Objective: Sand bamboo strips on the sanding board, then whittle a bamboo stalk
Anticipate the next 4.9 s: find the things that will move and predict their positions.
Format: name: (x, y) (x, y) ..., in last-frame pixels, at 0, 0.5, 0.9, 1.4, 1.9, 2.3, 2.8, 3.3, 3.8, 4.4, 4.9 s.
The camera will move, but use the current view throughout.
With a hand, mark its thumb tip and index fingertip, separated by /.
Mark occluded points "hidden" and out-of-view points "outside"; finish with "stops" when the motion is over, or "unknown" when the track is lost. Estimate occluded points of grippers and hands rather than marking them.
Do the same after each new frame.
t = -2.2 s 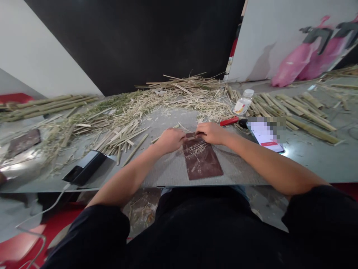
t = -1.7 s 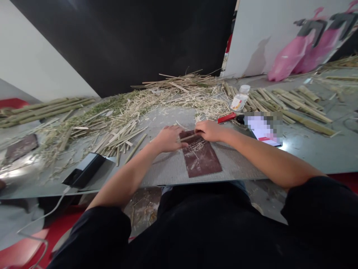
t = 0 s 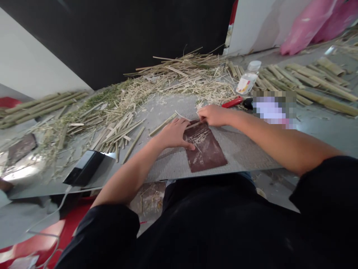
brown sanding board: (204, 148) (204, 149) (204, 149) (204, 147) (204, 148) (204, 149) (203, 144) (203, 144) (201, 139) (174, 100) (154, 90)
thin bamboo strip: (194, 125) (189, 132) (188, 133) (196, 123) (190, 133) (189, 134) (197, 120) (195, 116) (205, 104) (214, 94) (207, 102)
left hand: (195, 149)/(193, 125) (195, 149)/(191, 125) (196, 149)/(192, 126) (196, 149)/(192, 125) (195, 148)/(191, 126) (195, 148)/(191, 126) (188, 130)/(185, 137) (188, 122)/(187, 132) (206, 165)/(202, 157) (176, 114)/(181, 110) (145, 106)/(146, 105)
right hand: (202, 124)/(201, 126) (202, 127)/(200, 128) (201, 127)/(200, 128) (203, 122)/(202, 125) (205, 125)/(203, 128) (196, 130)/(195, 133) (199, 105)/(202, 112) (195, 115)/(199, 110) (215, 88)/(220, 90) (224, 81)/(227, 84) (218, 87)/(221, 90)

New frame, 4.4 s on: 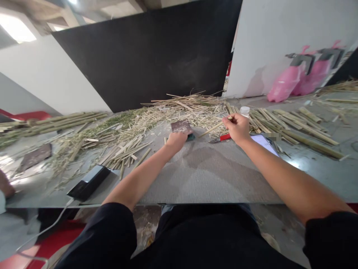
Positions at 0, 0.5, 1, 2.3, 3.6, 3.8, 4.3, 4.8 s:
brown sanding board: (181, 128) (166, 119) (163, 116) (167, 144) (195, 157) (196, 158) (197, 160) (194, 158)
thin bamboo strip: (214, 128) (209, 133) (205, 135) (223, 153) (204, 144) (199, 144) (199, 154) (198, 150)
left hand: (182, 140)/(186, 137) (156, 131)/(157, 130) (154, 129)/(155, 128) (166, 145)/(164, 137) (182, 147)/(179, 147) (191, 157)/(189, 145) (196, 164)/(195, 148) (189, 162)/(190, 142)
right hand: (223, 119)/(225, 121) (218, 123)/(221, 125) (214, 123)/(218, 127) (212, 128)/(213, 134) (204, 142)/(206, 146) (200, 146)/(201, 149) (200, 155)/(198, 158) (201, 152)/(196, 153)

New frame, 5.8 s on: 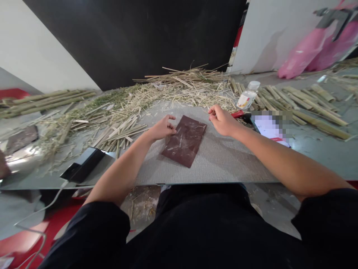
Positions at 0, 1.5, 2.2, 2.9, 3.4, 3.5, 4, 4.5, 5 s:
thin bamboo strip: (211, 113) (196, 134) (192, 142) (195, 132) (195, 133) (196, 145) (194, 137) (197, 131) (196, 133)
left hand: (177, 133)/(176, 120) (191, 144)/(194, 131) (193, 148)/(194, 131) (193, 148)/(194, 131) (194, 149)/(195, 131) stops
right hand: (210, 117)/(208, 114) (202, 133)/(194, 135) (202, 141)/(190, 142) (206, 139)/(193, 140) (205, 140)/(191, 141) (204, 142)/(190, 143) (208, 142)/(194, 140) stops

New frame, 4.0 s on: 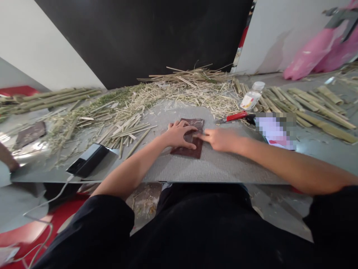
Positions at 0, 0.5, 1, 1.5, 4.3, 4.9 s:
right hand: (211, 142)/(197, 139) (212, 139)/(197, 137) (212, 140)/(197, 138) (212, 142)/(196, 141) (208, 133)/(195, 130) (202, 134)/(202, 135)

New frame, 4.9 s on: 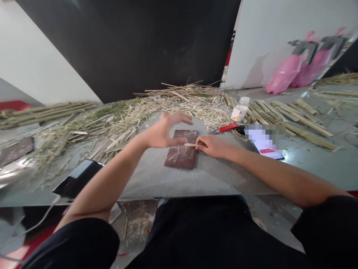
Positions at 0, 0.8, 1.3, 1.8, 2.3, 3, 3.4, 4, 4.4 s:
thin bamboo strip: (192, 145) (194, 146) (191, 146) (190, 153) (193, 141) (189, 148) (189, 154) (189, 154) (191, 143)
left hand: (187, 142)/(191, 125) (192, 161)/(192, 139) stops
right hand: (197, 147)/(197, 147) (196, 145)/(203, 150) (195, 146)/(204, 150) (193, 149)/(203, 154) (196, 145)/(204, 151) (194, 146)/(201, 151) (193, 148)/(202, 153) (192, 149)/(200, 154) (194, 146)/(200, 151)

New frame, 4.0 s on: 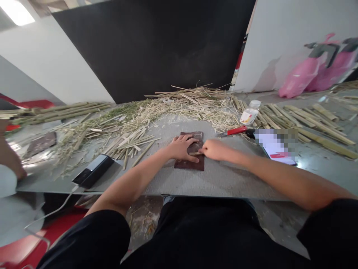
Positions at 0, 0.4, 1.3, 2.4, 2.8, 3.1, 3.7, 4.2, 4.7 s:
thin bamboo strip: (196, 153) (198, 143) (198, 142) (195, 154) (196, 153) (196, 152) (195, 152) (196, 146) (195, 148)

